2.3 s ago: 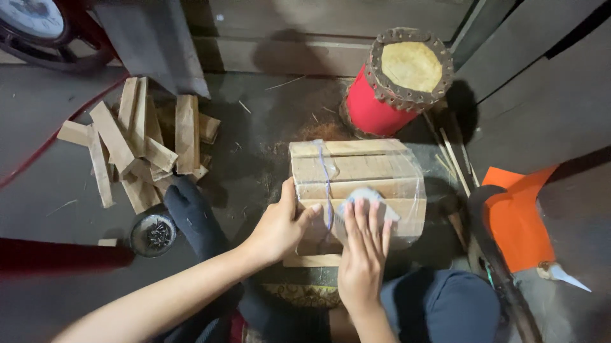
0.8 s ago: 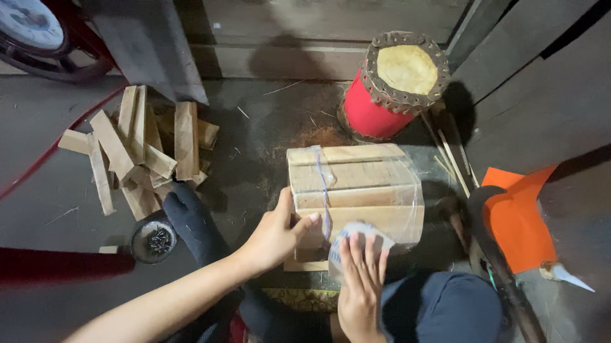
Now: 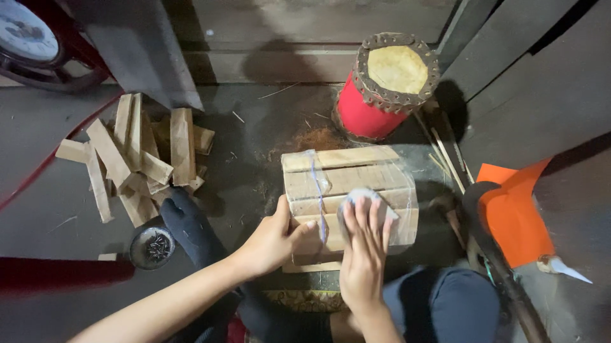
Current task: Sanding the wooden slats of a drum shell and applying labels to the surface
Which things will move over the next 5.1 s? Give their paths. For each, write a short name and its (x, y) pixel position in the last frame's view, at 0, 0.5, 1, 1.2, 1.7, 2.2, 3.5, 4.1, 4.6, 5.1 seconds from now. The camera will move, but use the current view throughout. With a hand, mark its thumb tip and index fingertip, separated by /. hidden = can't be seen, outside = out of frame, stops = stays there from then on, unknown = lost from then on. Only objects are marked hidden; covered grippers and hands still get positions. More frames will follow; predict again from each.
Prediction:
sandpaper piece with printed white back: (366, 208) (358, 222) (355, 233) (364, 199) (367, 213) (360, 200) (441, 204) (439, 216) (442, 228) (368, 232)
left hand: (311, 222)/(299, 213) (313, 221)/(296, 214) (310, 220)/(295, 210) (309, 218)/(297, 207) (307, 214)/(297, 205) (307, 214)/(298, 202) (313, 221)/(306, 202) (316, 232)/(312, 200) (315, 225)/(309, 203) (316, 222)/(304, 209)
right hand: (351, 238)/(346, 209) (344, 250)/(337, 221) (342, 260)/(336, 231) (347, 231)/(342, 201) (352, 238)/(347, 212) (343, 228)/(333, 200) (444, 211)/(433, 215) (434, 222)/(432, 205) (441, 250)/(444, 237) (360, 254)/(354, 231)

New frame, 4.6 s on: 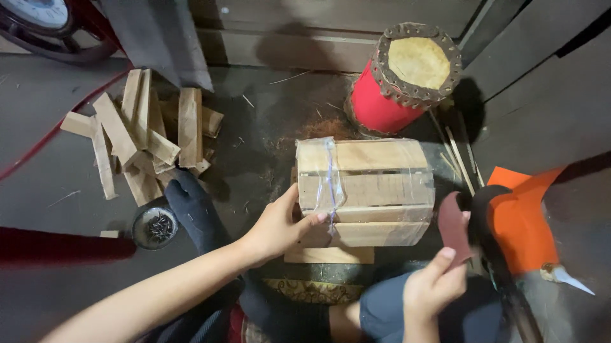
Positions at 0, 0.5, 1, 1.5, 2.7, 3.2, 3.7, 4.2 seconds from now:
sandpaper piece with printed white back: (454, 229) (378, 227) (369, 222) (389, 202) (394, 193) stops
left hand: (324, 216)/(319, 194) (325, 213)/(313, 199) (326, 215)/(313, 198) (327, 215)/(314, 200) (322, 217)/(322, 196) (320, 210)/(308, 197) (337, 193)/(338, 177) (344, 197)/(348, 191)
right hand: (453, 251)/(456, 238) (367, 249)/(363, 226) (357, 244)/(352, 222) (372, 230)/(371, 200) (335, 233)/(342, 212) (338, 230)/(344, 211) (343, 219)/(345, 219) (343, 219)/(343, 217)

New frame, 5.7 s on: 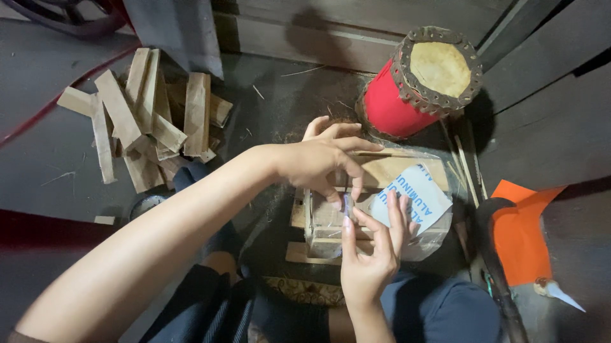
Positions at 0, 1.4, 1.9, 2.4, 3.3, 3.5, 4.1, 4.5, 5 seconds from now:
sandpaper piece with printed white back: (411, 200) (412, 201) (411, 201) (411, 200) (413, 208) (411, 208) (406, 218) (397, 204) (384, 214)
left hand: (334, 211)/(357, 195) (346, 200)/(349, 197) (347, 212)/(351, 203) (347, 208)/(349, 202) (356, 230)/(349, 153) (353, 239)/(333, 148) (350, 207)/(323, 165) (345, 203)/(334, 174) (345, 206)/(335, 177)
right hand: (349, 220)/(353, 214) (344, 218)/(345, 221) (344, 219)/(349, 218) (343, 217)/(347, 220) (365, 239)/(402, 195) (369, 240)/(397, 196) (379, 246)/(381, 220) (363, 231)/(371, 200) (352, 233)/(357, 203)

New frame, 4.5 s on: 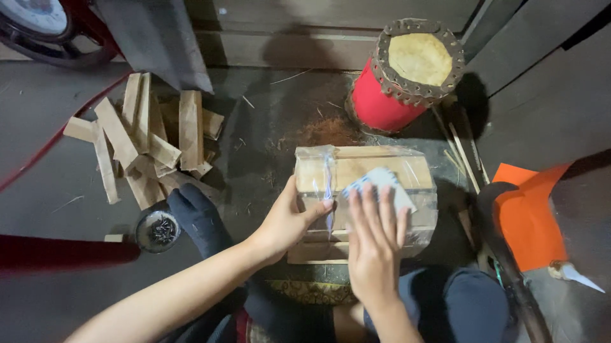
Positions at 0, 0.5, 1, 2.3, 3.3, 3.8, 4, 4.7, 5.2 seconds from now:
sandpaper piece with printed white back: (379, 197) (366, 208) (362, 210) (366, 199) (366, 208) (362, 200) (366, 210) (365, 213) (362, 215)
left hand: (329, 201)/(319, 173) (329, 204)/(320, 177) (329, 205)/(317, 177) outside (271, 307)/(271, 319) (302, 176)/(294, 172) (317, 194)/(322, 184) (316, 197)/(319, 197) (314, 200)/(316, 205)
right hand: (349, 227)/(353, 196) (337, 230)/(339, 200) (331, 237)/(336, 202) (336, 224)/(336, 190) (333, 239)/(339, 196) (346, 229)/(335, 195) (350, 234)/(341, 202) (351, 238)/(343, 206) (348, 250)/(344, 215)

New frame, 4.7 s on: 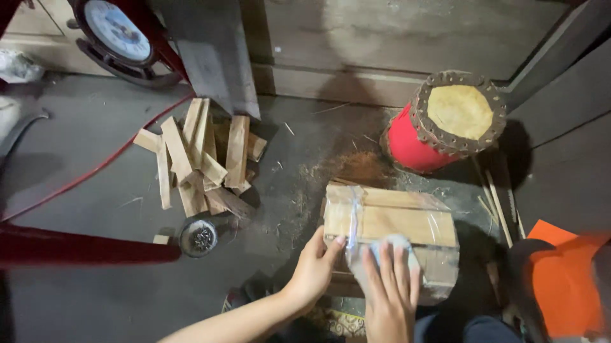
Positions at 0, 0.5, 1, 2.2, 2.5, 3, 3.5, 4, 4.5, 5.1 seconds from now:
wooden slat drum shell: (390, 243) (388, 240) (387, 242) (389, 246) (391, 236) (387, 229) (390, 240) (389, 238) stops
sandpaper piece with printed white back: (386, 259) (388, 257) (396, 245) (475, 258) (470, 255) (454, 270) (482, 285) (398, 276) (406, 259) (384, 274)
left hand: (342, 236)/(346, 235) (340, 238)/(342, 242) (341, 237)/(343, 241) (346, 257)/(349, 239) (344, 267)/(350, 243) (338, 283)/(331, 248) (341, 255)/(340, 260) (339, 257)/(343, 259) (338, 254)/(341, 260) (337, 261)/(332, 256)
right hand: (370, 280)/(366, 249) (366, 290)/(366, 257) (367, 272)/(371, 240) (481, 273)/(468, 264) (478, 273)/(468, 252) (464, 280)/(456, 262) (484, 309)/(493, 294) (366, 291)/(378, 266) (378, 269)/(388, 244) (367, 285)/(375, 260)

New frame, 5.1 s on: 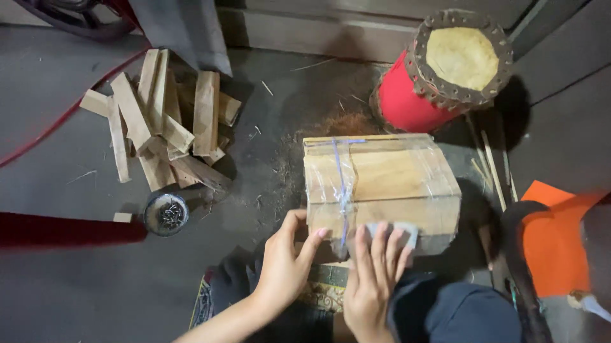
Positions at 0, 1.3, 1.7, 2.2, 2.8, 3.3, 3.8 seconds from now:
wooden slat drum shell: (381, 196) (368, 189) (372, 180) (316, 104) (352, 159) (336, 157) (337, 155)
sandpaper piece with printed white back: (384, 240) (506, 219) (482, 225) (465, 230) stops
left hand: (324, 230)/(317, 224) (337, 229)/(338, 222) (347, 209)/(342, 196) (343, 176)/(318, 177) (357, 228)/(358, 219) (341, 232)/(336, 231) (358, 236)/(344, 229)
right hand: (358, 255)/(367, 226) (503, 216)/(493, 210) (480, 219)/(477, 215) (497, 225)/(503, 224) (456, 229)/(461, 230) (428, 231)/(433, 232) (429, 222)/(429, 218)

